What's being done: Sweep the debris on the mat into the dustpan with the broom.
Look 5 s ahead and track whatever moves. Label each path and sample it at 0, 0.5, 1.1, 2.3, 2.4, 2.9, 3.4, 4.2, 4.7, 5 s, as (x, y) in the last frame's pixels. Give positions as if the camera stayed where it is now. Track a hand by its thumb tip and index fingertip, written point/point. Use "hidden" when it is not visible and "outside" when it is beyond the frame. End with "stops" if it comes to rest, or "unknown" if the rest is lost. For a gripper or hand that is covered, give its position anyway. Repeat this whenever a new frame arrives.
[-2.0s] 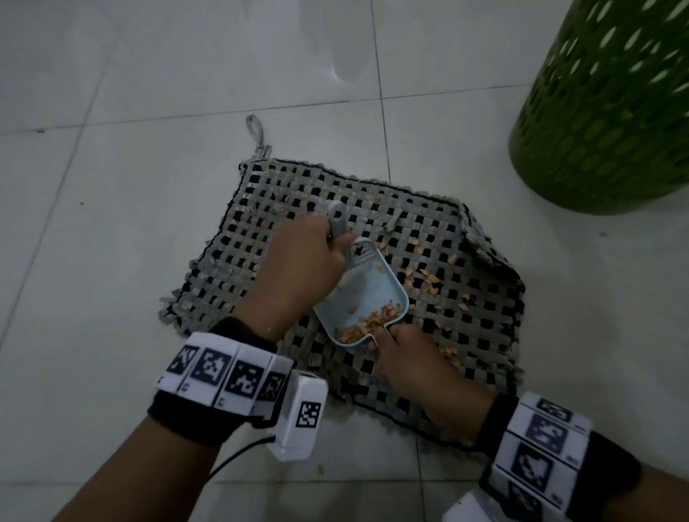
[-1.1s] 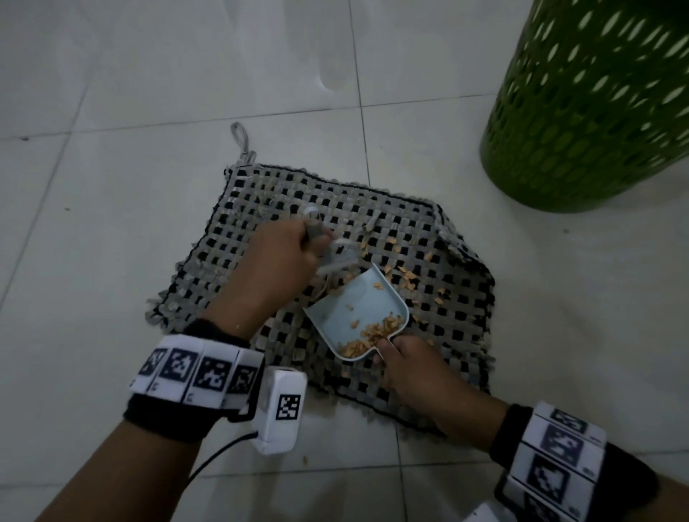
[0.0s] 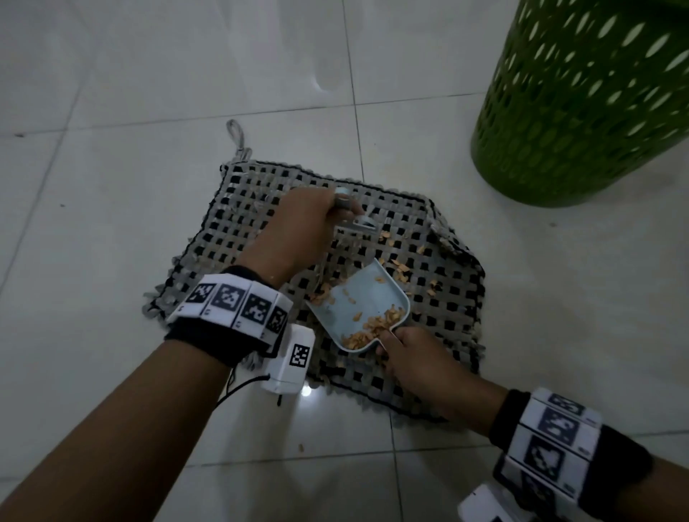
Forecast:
small light blue hand brush: (349, 215) (341, 213) (348, 269) (356, 252) (366, 271) (390, 220) (394, 226) (382, 233) (395, 231) (389, 254)
light blue dustpan: (361, 307) (361, 307) (378, 310) (388, 336) (392, 334) (416, 314) (412, 320) (411, 322) (412, 323) (412, 334)
left hand: (337, 204)/(356, 209) (325, 207)/(343, 205) (347, 261)/(338, 271) (356, 251)/(352, 252) (369, 270)/(362, 264) (385, 214)/(397, 211) (382, 218)/(400, 221) (363, 220)/(386, 233) (379, 216)/(398, 229) (370, 241)/(392, 256)
right hand: (384, 324)/(379, 358) (383, 325)/(380, 358) (398, 327)/(402, 362) (415, 356)/(414, 389) (417, 355)/(414, 389) (436, 344)/(424, 373) (430, 347)/(417, 380) (428, 352)/(417, 383) (429, 353)/(420, 383) (431, 363)/(423, 395)

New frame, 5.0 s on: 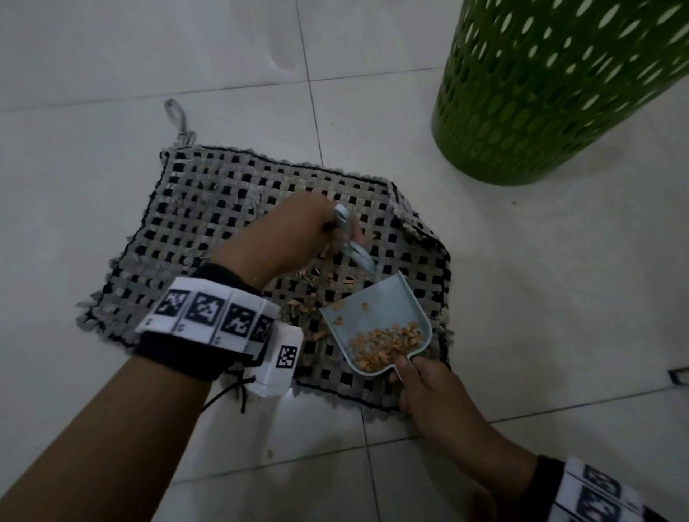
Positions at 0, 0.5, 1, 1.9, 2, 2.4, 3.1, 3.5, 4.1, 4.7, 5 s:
small light blue hand brush: (350, 242) (343, 246) (343, 262) (354, 215) (349, 242) (341, 260) (294, 232) (286, 217) (265, 220) (235, 211) (314, 250)
left hand: (329, 230)/(353, 244) (320, 234)/(351, 242) (322, 262)/(348, 257) (330, 212)/(362, 211) (326, 236)/(356, 237) (330, 271)/(354, 253) (296, 225)/(293, 251) (270, 194)/(270, 212) (257, 208)/(269, 206) (239, 207)/(248, 207) (319, 248)/(312, 272)
right hand: (399, 352)/(392, 386) (404, 351)/(397, 383) (402, 351)/(397, 385) (411, 351)/(412, 387) stops

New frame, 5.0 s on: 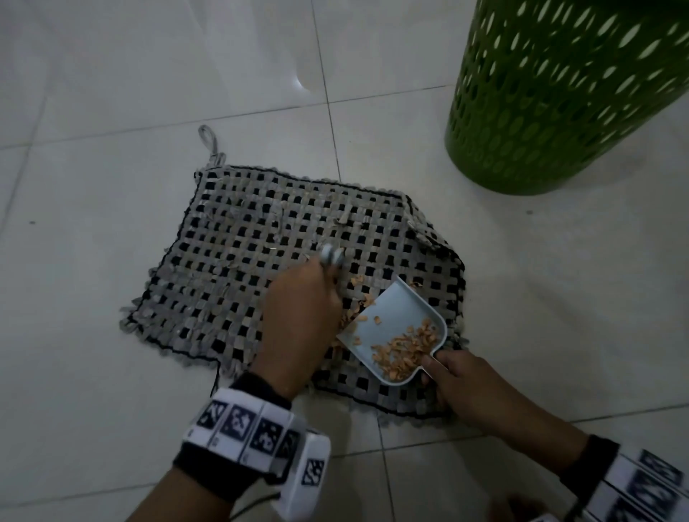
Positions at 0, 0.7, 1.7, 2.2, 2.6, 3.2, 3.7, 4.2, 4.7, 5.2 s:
small light blue hand brush: (332, 258) (325, 235) (378, 293) (399, 304) (387, 252) (410, 283) (376, 266) (384, 269) (417, 318) (438, 340)
light blue dustpan: (395, 332) (399, 329) (415, 341) (420, 349) (431, 361) (423, 363) (440, 374) (442, 371) (445, 370) (449, 371)
left hand: (336, 256)/(330, 279) (312, 233)/(325, 226) (372, 296)/(368, 310) (401, 313)/(395, 317) (384, 253)/(391, 243) (394, 284)/(415, 283) (366, 278)/(377, 256) (383, 272)/(383, 269) (401, 338)/(403, 312) (440, 356)/(430, 353)
right hand: (421, 354)/(427, 388) (431, 347)/(436, 382) (447, 352)/(458, 386) (446, 362)/(456, 401) (459, 393)/(461, 429) (449, 394)/(449, 432) (476, 398)/(478, 433) (479, 392)/(480, 426) stops

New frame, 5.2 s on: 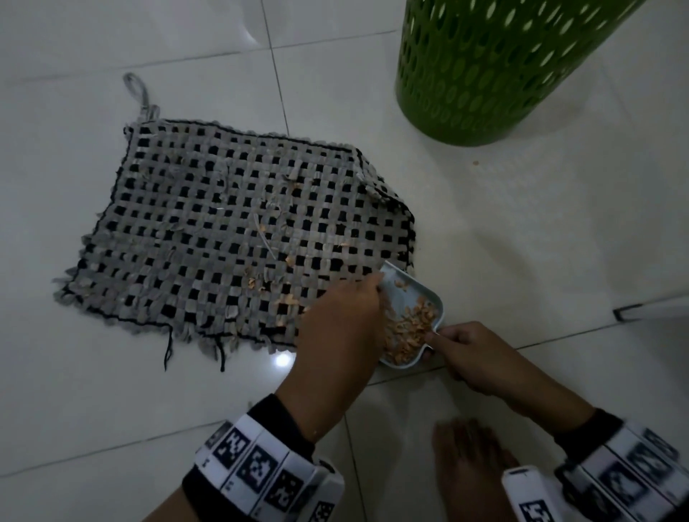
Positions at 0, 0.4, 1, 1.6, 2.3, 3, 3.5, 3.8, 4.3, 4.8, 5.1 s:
small light blue hand brush: (384, 285) (401, 293) (380, 281) (354, 243) (340, 242) (270, 242) (272, 231) (240, 202) (239, 193) (287, 216) (289, 218)
light blue dustpan: (398, 315) (403, 315) (397, 315) (393, 315) (397, 314) (364, 301) (322, 290) (321, 291) (320, 291) (329, 297) (329, 297)
left hand: (386, 300)/(378, 298) (403, 325)/(394, 306) (378, 295)/(377, 278) (359, 239)/(353, 258) (344, 241)/(338, 251) (260, 231)/(272, 229) (277, 233)/(276, 232) (237, 204)/(241, 204) (230, 197)/(238, 183) (268, 207)/(288, 221) (271, 205)/(295, 222)
right hand: (426, 329)/(426, 360) (427, 328)/(429, 362) (427, 330)/(428, 361) (428, 328)/(429, 360) (431, 324)/(437, 358) (395, 307)/(428, 343) (347, 297)/(365, 332) (346, 298)/(363, 331) (347, 300)/(359, 333) (355, 307)/(372, 342) (354, 306)/(369, 341)

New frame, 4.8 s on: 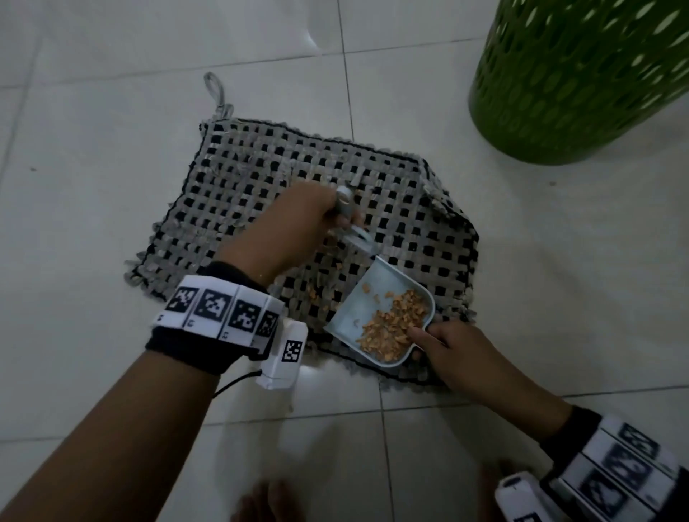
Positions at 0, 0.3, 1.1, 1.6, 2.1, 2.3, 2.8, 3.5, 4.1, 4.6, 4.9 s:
small light blue hand brush: (350, 224) (352, 226) (300, 219) (293, 214) (313, 218) (351, 250) (340, 261) (332, 253) (263, 242) (362, 268) (315, 237)
light blue dustpan: (382, 311) (382, 311) (382, 311) (382, 310) (383, 309) (390, 311) (400, 308) (403, 308) (404, 308) stops
left hand: (332, 214)/(350, 229) (335, 212)/(358, 232) (284, 205)/(295, 198) (292, 211)/(291, 218) (313, 217)/(310, 223) (352, 259)/(346, 263) (334, 269)/(331, 264) (315, 247)/(338, 244) (269, 242)/(273, 268) (367, 268)/(360, 302) (311, 241)/(300, 246)
right hand: (408, 325)/(424, 365) (408, 324)/(420, 363) (409, 322)/(419, 361) (410, 321)/(419, 360) (411, 320)/(419, 357) (417, 320)/(428, 357) (426, 311)/(451, 348) (429, 313)/(451, 348) (432, 310)/(452, 343) (435, 313)/(465, 343) (437, 314)/(460, 343)

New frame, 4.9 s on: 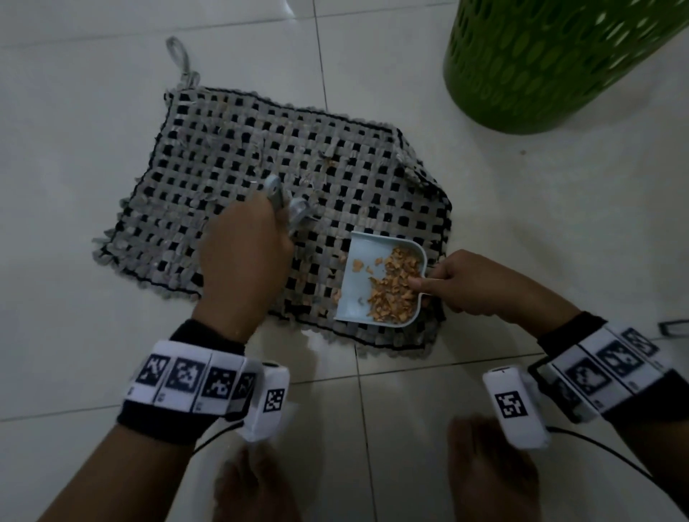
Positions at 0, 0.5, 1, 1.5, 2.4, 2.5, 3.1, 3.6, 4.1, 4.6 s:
small light blue hand brush: (286, 207) (299, 216) (321, 231) (342, 250) (293, 254) (313, 259) (290, 248) (302, 258) (317, 269) (296, 273)
light blue dustpan: (381, 280) (380, 280) (382, 282) (392, 285) (358, 285) stops
left hand: (282, 209)/(272, 216) (298, 214)/(293, 233) (327, 232)/(323, 252) (342, 261)/(338, 253) (292, 275)/(284, 248) (312, 279)/(307, 263) (292, 250)/(295, 274) (279, 270)/(299, 244) (298, 285)/(319, 264) (265, 279)/(298, 267)
right hand: (410, 280)/(432, 307) (408, 280)/(432, 308) (407, 282)/(438, 307) (417, 286)/(453, 316) (382, 287)/(422, 310) (385, 287)/(424, 313) (384, 290)/(423, 311) stops

